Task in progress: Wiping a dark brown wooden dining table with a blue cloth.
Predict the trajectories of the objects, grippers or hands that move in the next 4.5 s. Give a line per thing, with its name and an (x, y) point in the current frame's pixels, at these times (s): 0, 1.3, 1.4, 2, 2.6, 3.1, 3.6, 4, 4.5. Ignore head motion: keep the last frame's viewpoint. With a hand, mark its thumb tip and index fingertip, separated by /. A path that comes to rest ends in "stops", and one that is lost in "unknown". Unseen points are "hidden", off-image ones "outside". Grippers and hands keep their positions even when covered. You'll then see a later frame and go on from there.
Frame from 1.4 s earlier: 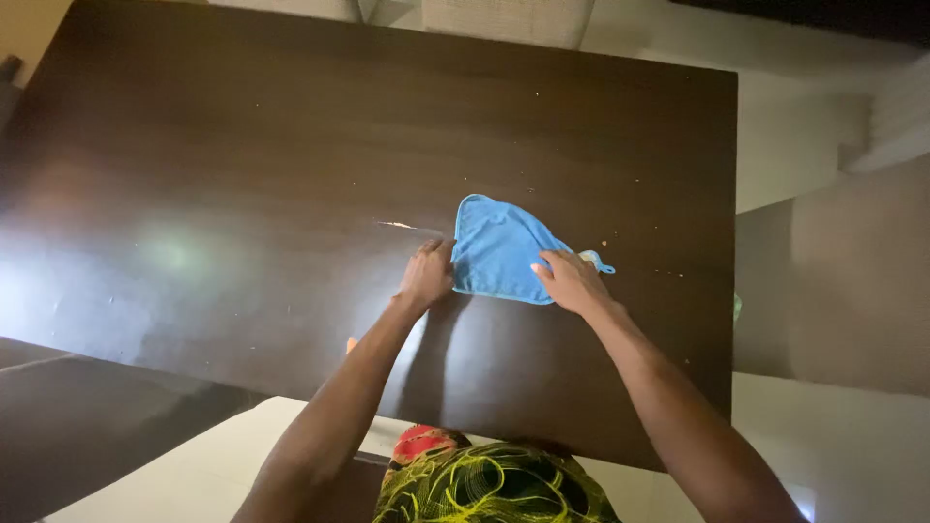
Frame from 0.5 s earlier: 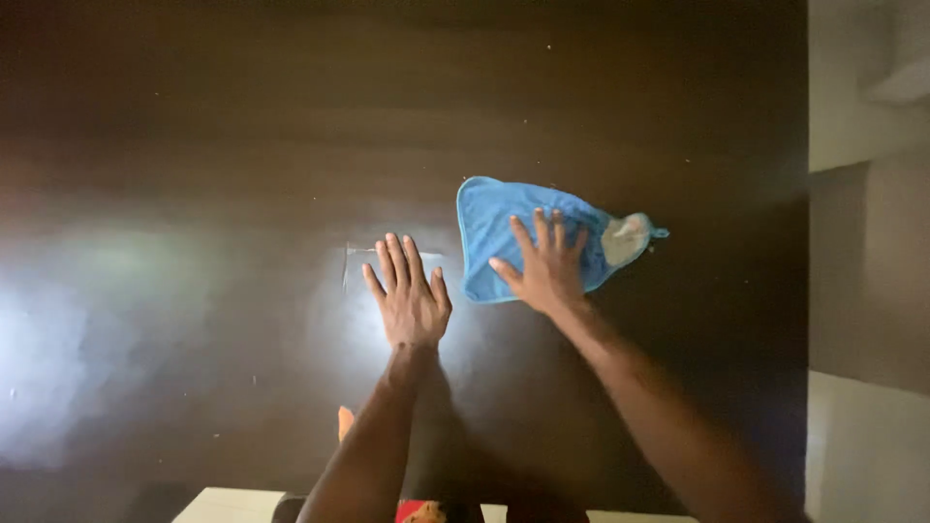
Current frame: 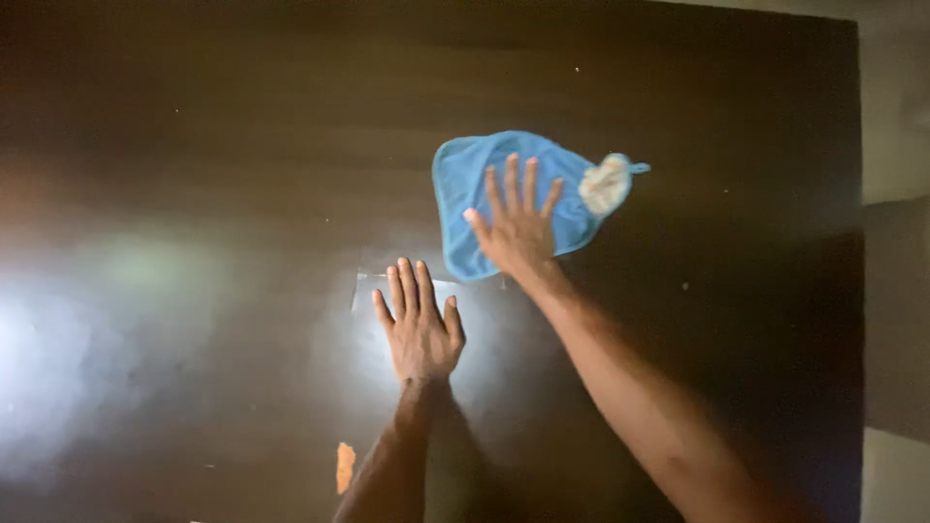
blue cleaning cloth: (520, 200) (552, 301) (606, 303) (662, 157) (625, 310) (728, 156) (534, 214) (684, 296) (630, 118)
right hand: (467, 213)/(491, 169) (508, 309)/(536, 271) (556, 304)/(592, 270) (612, 144)/(655, 115) (577, 323)/(601, 273) (689, 133)/(739, 113) (487, 228)/(509, 181) (636, 301)/(666, 252) (583, 111)/(623, 84)

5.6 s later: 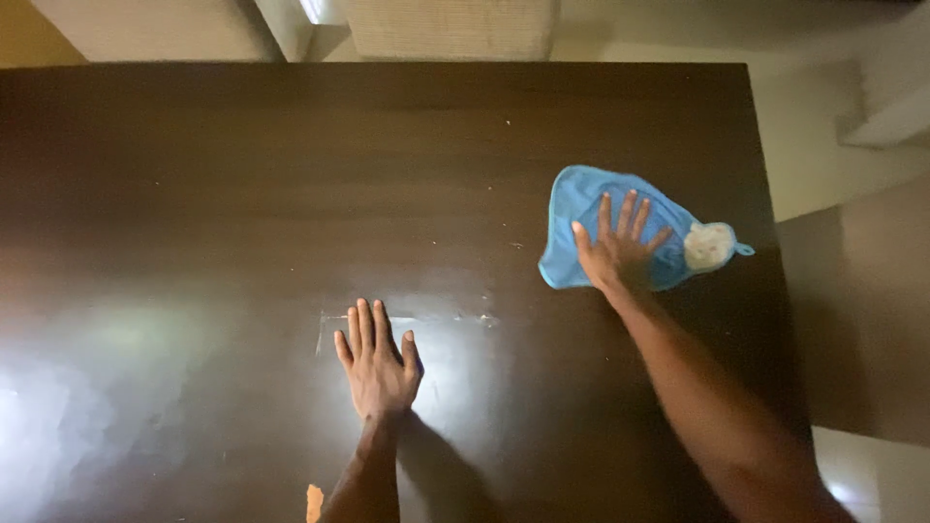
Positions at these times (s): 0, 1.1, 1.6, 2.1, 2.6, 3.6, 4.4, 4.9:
blue cleaning cloth: (625, 232) (574, 259) (517, 366) (652, 307) (498, 347) (543, 294) (565, 378) (439, 303)
left hand: (408, 334)/(373, 302) (414, 336)/(379, 304) (412, 329)/(384, 299) (408, 337)/(381, 308) (411, 347)/(396, 318) (363, 363)/(350, 327) (354, 381)/(340, 344) (360, 379)/(340, 345)
right hand: (575, 228)/(607, 200) (530, 234)/(568, 213) (460, 375)/(474, 323) (605, 284)/(632, 249) (456, 340)/(476, 297) (494, 277)/(527, 242) (523, 370)/(538, 325) (387, 290)/(417, 250)

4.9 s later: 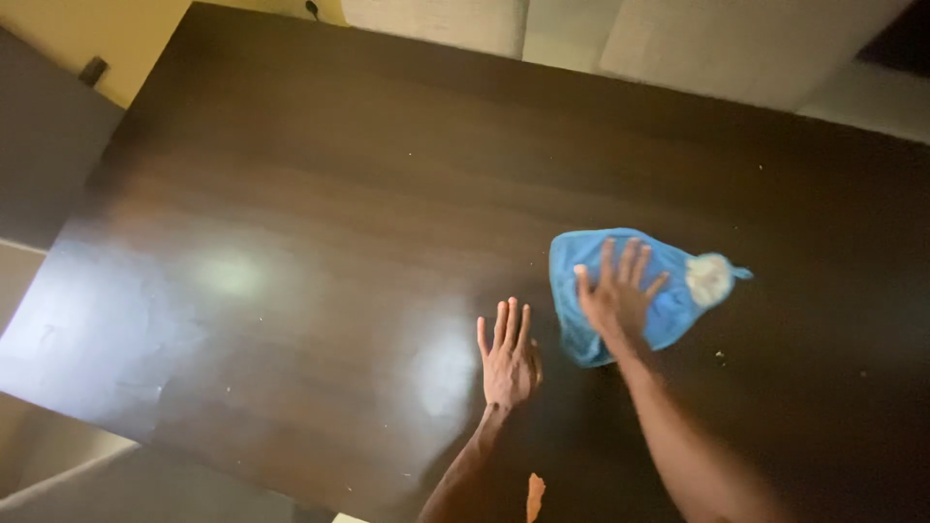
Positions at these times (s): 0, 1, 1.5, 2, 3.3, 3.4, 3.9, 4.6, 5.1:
blue cleaning cloth: (628, 293) (718, 268) (532, 319) (745, 333) (707, 302) (707, 276) (552, 310) (718, 278) (511, 268)
left hand: (533, 343)/(524, 307) (472, 267)/(451, 232) (447, 264)/(436, 234) (445, 262)/(433, 232) (449, 271)/(434, 237) (450, 270)/(434, 237) (447, 264)/(431, 232) (458, 264)/(442, 232) (446, 265)/(436, 234)
right hand: (579, 269)/(615, 239) (686, 225)/(731, 221) (492, 314)/(507, 274) (713, 297)/(748, 282) (671, 277)/(700, 249) (673, 242)/(712, 227) (520, 305)/(533, 268) (682, 239)/(727, 226) (471, 265)/(488, 229)

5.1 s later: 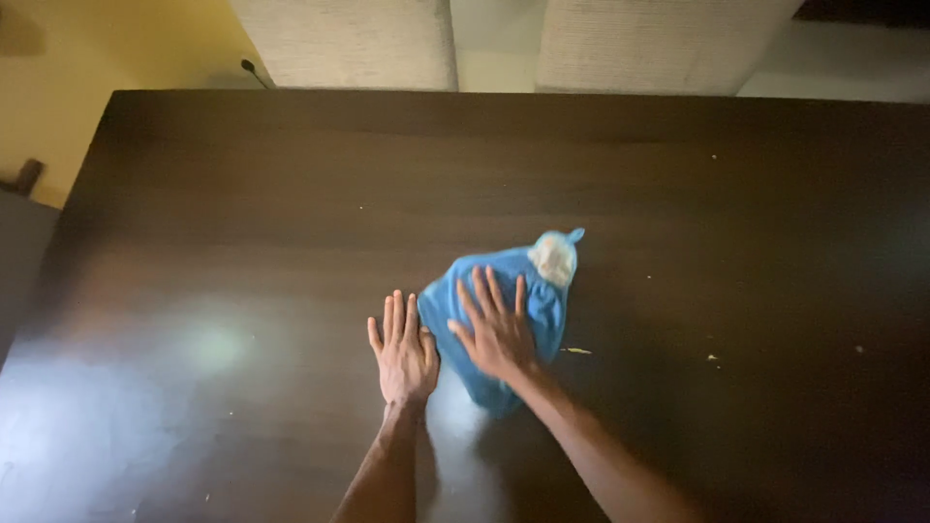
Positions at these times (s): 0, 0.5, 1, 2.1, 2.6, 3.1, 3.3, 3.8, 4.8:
blue cleaning cloth: (494, 320) (636, 379) (592, 284) (422, 272) (386, 317) (415, 308) (460, 295) (602, 283) (662, 308)
left hand: (425, 329)/(409, 297) (509, 332)/(509, 310) (568, 272)/(552, 238) (396, 274)/(369, 244) (357, 322)/(326, 300) (394, 305)/(352, 290) (430, 287)/(399, 271) (574, 270)/(553, 235) (638, 284)/(638, 246)
right hand: (451, 324)/(463, 281) (583, 358)/(611, 319) (577, 265)/(601, 235) (403, 259)/(418, 222) (366, 314)/(371, 274) (399, 303)/(401, 267) (438, 286)/(448, 247) (583, 268)/(611, 235) (654, 283)/(697, 269)

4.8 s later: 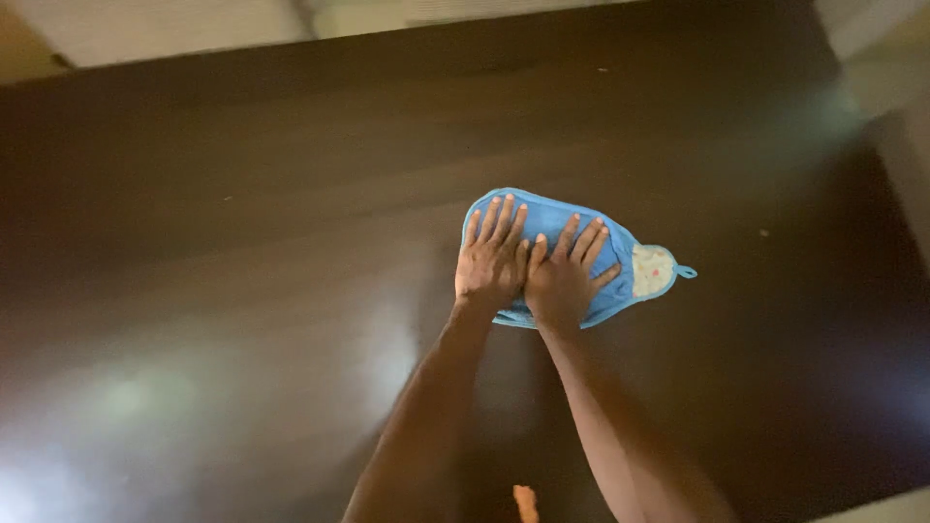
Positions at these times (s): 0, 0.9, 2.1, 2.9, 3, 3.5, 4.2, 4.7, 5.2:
blue cleaning cloth: (552, 261) (325, 292) (420, 337) (631, 332) (649, 339) (663, 378) (507, 328) (354, 366) (313, 473)
left hand: (526, 242)/(521, 206) (288, 294)/(259, 267) (398, 339)/(366, 311) (604, 322)/(589, 282) (623, 325)/(607, 284) (642, 359)/(647, 321) (481, 318)/(470, 280) (326, 374)/(293, 343) (284, 493)/(239, 474)
right hand: (542, 239)/(580, 219) (300, 283)/(318, 238) (407, 331)/(424, 290) (613, 318)/(647, 290) (632, 324)/(666, 298) (648, 348)/(698, 342) (492, 309)/(529, 286) (335, 361)/(357, 319) (298, 481)/(299, 433)

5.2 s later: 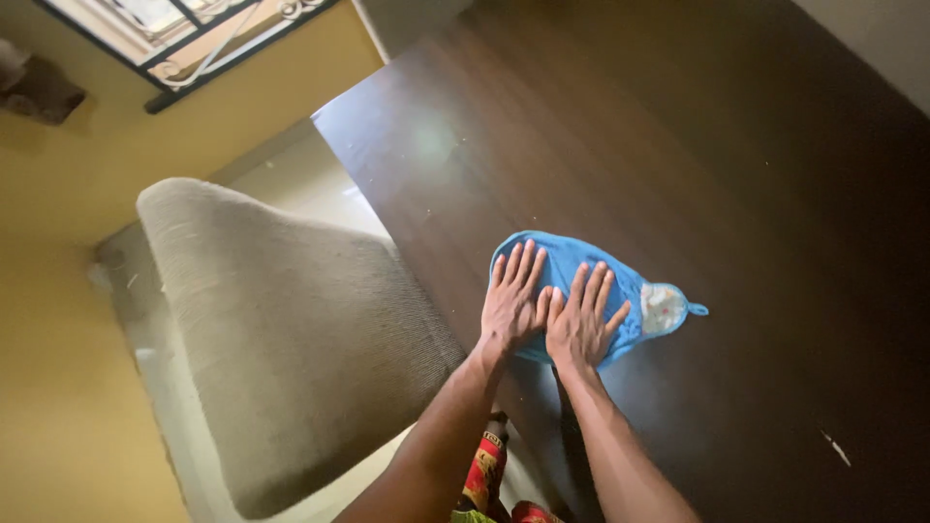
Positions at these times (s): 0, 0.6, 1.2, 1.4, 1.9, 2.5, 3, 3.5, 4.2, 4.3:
blue cleaning cloth: (573, 298) (578, 361) (715, 411) (784, 446) outside outside outside outside outside outside
left hand: (550, 289)/(539, 250) (555, 349)/(547, 305) (693, 394)/(698, 346) (757, 424)/(769, 375) outside outside outside outside outside outside
right hand: (557, 292)/(585, 265) (564, 355)/(603, 334) (696, 396)/(751, 396) (767, 428)/(829, 435) outside outside outside outside outside outside

